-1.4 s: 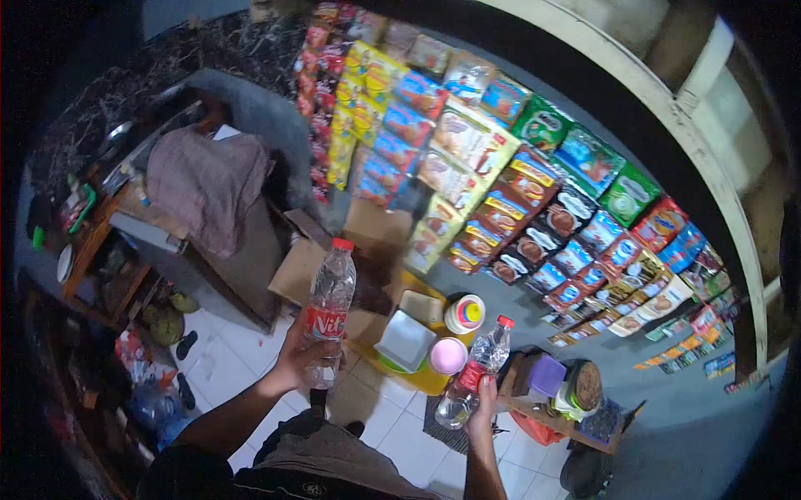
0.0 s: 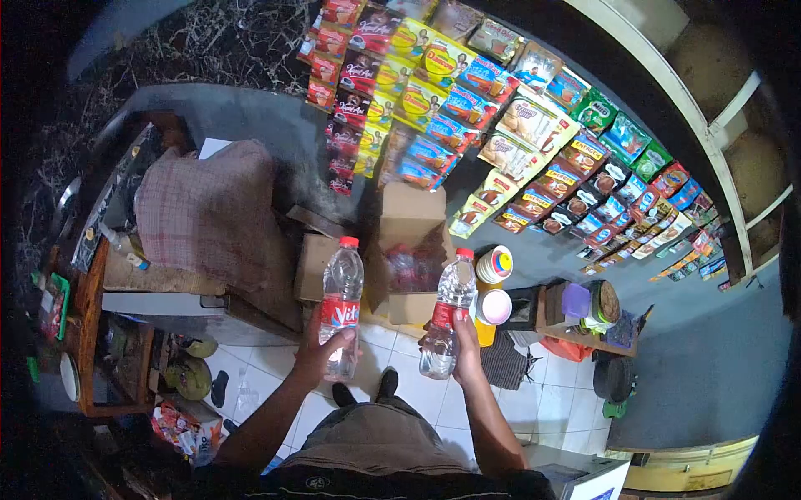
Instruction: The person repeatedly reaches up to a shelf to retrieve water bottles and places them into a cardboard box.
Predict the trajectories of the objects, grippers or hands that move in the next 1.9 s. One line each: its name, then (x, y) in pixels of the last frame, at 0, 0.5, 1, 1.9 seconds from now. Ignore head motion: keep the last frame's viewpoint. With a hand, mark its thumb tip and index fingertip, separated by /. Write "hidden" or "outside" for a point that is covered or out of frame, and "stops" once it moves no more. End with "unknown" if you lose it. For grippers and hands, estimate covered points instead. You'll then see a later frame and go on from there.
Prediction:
clear water bottle with red label: (340, 310) (389, 287) (405, 258) hidden
clear water bottle with red label: (449, 315) (462, 286) (433, 254) hidden
left hand: (348, 332)/(338, 305) (398, 300)/(387, 282) (416, 271)/(396, 253) (426, 276)/(421, 267)
right hand: (458, 312)/(443, 310) (465, 283)/(456, 284) (423, 255)/(426, 253) (414, 272)/(415, 261)

